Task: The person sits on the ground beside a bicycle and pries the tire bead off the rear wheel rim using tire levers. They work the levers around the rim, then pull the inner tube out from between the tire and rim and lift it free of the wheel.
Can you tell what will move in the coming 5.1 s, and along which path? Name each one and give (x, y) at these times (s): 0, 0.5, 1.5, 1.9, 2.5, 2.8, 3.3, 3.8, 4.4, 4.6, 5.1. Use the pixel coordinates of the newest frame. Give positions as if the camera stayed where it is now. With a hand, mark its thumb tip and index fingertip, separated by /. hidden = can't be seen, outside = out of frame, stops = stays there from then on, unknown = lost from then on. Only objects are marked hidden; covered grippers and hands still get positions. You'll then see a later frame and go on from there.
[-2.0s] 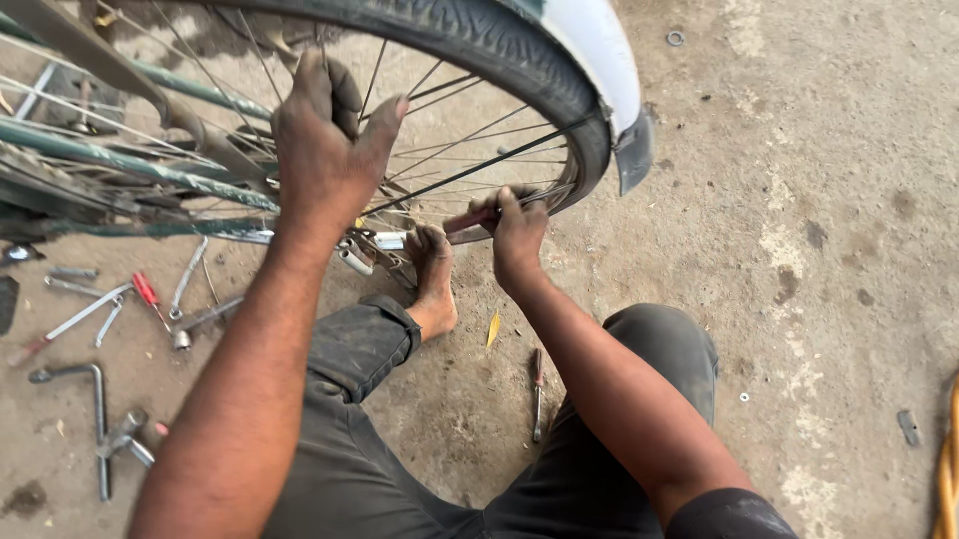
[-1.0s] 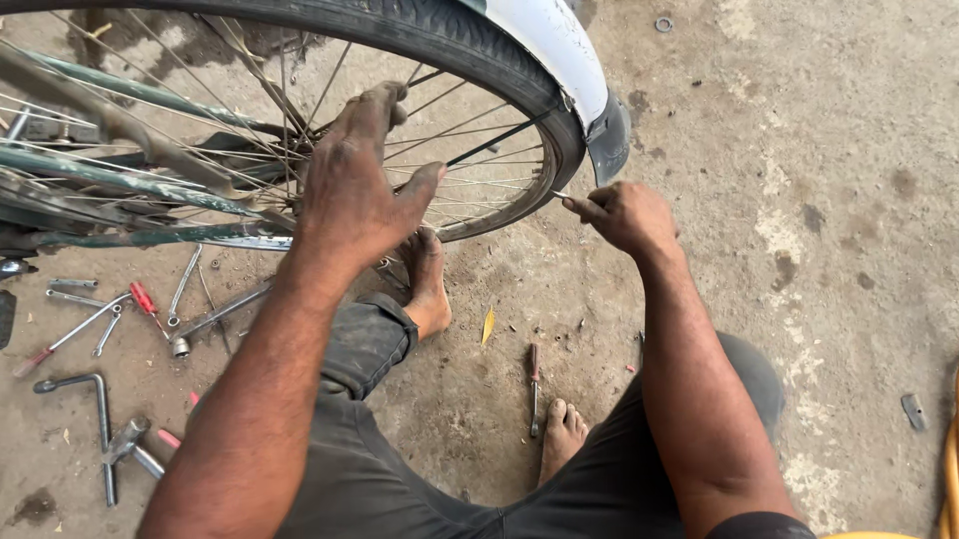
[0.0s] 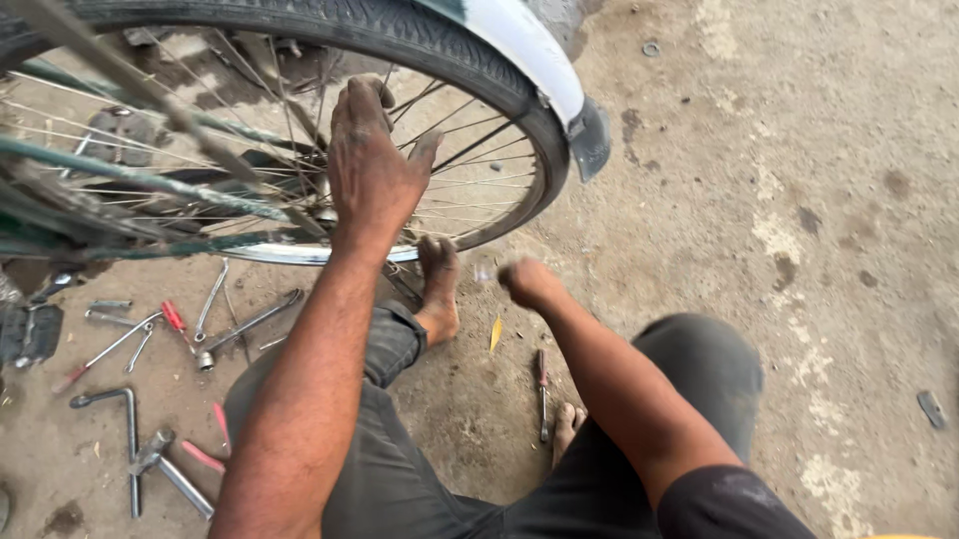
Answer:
flat screwdriver with dark red handle: (520, 281) (607, 225) (484, 228) (490, 295) (514, 328) (570, 261) (601, 200) (599, 203) (490, 225) (472, 202) (473, 194)
bicycle wheel with black tire: (307, 177) (317, 166) (297, 151) (300, 168) (318, 180) (318, 177) (320, 146) (312, 140) (327, 147) (324, 155) (323, 160)
left hand: (438, 130)/(381, 92) (360, 70)/(327, 83) (349, 101)/(317, 100) (356, 159)/(331, 160) (504, 124)/(464, 116) (409, 55)/(392, 95) (352, 5)/(381, 42) (352, 6)/(379, 72) (367, 17)/(390, 70) (403, 29)/(397, 88) (425, 38)/(412, 34)
right hand: (495, 270)/(492, 273) (563, 220)/(571, 228) (487, 204)/(485, 208) (480, 274)/(475, 272) (470, 329)/(482, 346) (541, 245)/(549, 257) (564, 198)/(578, 202) (553, 190)/(577, 206) (493, 184)/(506, 178) (482, 181)/(500, 174) (478, 182)/(489, 177)

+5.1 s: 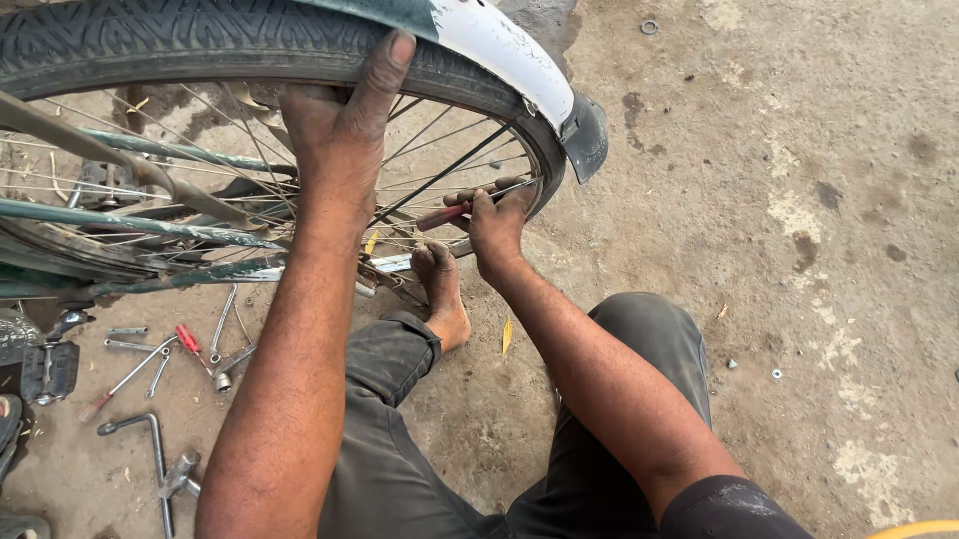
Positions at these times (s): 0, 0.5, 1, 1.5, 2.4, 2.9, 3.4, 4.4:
flat screwdriver with dark red handle: (477, 204) (475, 200) (474, 200) (475, 195) (576, 250) (604, 211) (563, 235) (521, 225)
bicycle wheel with black tire: (312, 195) (312, 195) (299, 205) (313, 185) (298, 209) (304, 198) (300, 183) (315, 198)
left hand: (406, 61)/(394, 53) (394, 59)/(383, 77) (283, 60)/(317, 76) (286, 48)/(325, 73) (350, 60)/(378, 71) (345, 44)/(374, 60) (351, 50)/(379, 61) (145, 186)/(107, 148)
right hand: (481, 191)/(492, 184) (477, 188)/(493, 183) (475, 193)/(487, 188) (474, 188)/(481, 185) (549, 256)/(556, 250) (577, 213)/(600, 227) (539, 204)/(550, 233) (511, 210)/(509, 227)

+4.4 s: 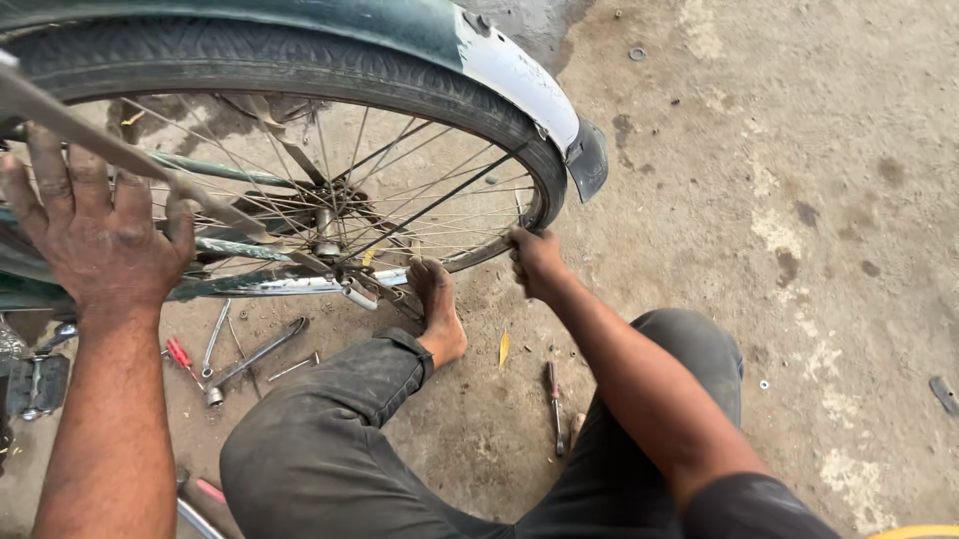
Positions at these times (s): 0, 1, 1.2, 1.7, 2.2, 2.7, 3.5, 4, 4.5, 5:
flat screwdriver with dark red handle: (523, 244) (594, 247) (599, 241) (542, 273) (485, 283) (519, 232) (603, 232) (542, 265) (516, 260) (513, 234)
left hand: (164, 207)/(130, 170) (149, 238)/(131, 249) (142, 233)/(125, 234) (143, 232)/(138, 231) (163, 197)/(136, 159) (173, 212)/(122, 179) (159, 214)/(119, 215) (150, 203)/(126, 211) (162, 200)/(136, 180) (163, 206)/(129, 164)
right hand: (514, 230)/(511, 246) (569, 244)/(584, 256) (560, 244)/(587, 259) (523, 236)/(531, 267) (479, 271)/(481, 280) (508, 219)/(512, 233) (572, 232)/(598, 244) (518, 234)/(527, 256) (501, 266)/(499, 277) (507, 230)/(507, 245)

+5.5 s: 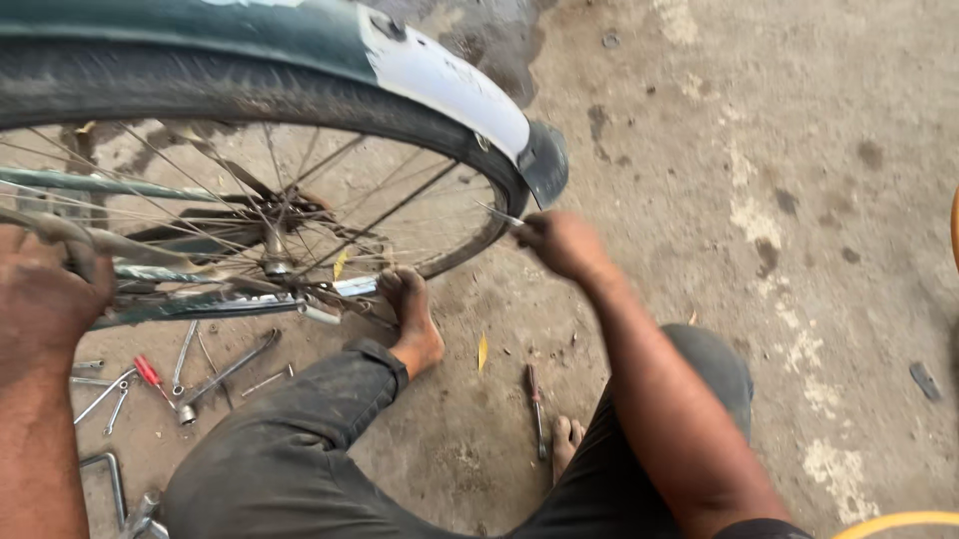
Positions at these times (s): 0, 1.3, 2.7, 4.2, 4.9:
flat screwdriver with dark red handle: (539, 234) (488, 250) (446, 247) (547, 381) (547, 381)
left hand: (74, 264)/(67, 273) (95, 219)/(48, 187) (72, 244)/(42, 267) (451, 275)/(439, 270) (483, 233)/(489, 233)
right hand: (511, 232)/(521, 237) (480, 238)/(479, 254) (429, 242)/(425, 242) (504, 234)/(516, 213) (501, 237)/(513, 216)

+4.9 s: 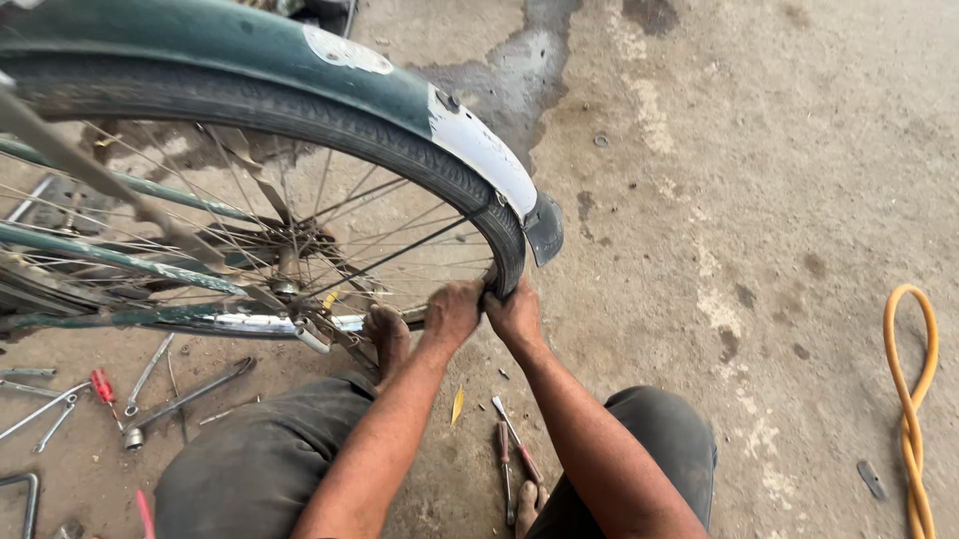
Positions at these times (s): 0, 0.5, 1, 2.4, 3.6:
black inner tube: (487, 284) (473, 313) (471, 311) (449, 306) (469, 311)
left hand: (478, 287)/(482, 287) (469, 327)/(466, 315) (479, 339)/(470, 312) (459, 304)/(457, 299) (397, 368)/(381, 348)
right hand: (491, 295)/(503, 276) (490, 291)/(501, 271) (489, 283)/(501, 266) (478, 288)/(488, 287) (472, 291)/(483, 294)

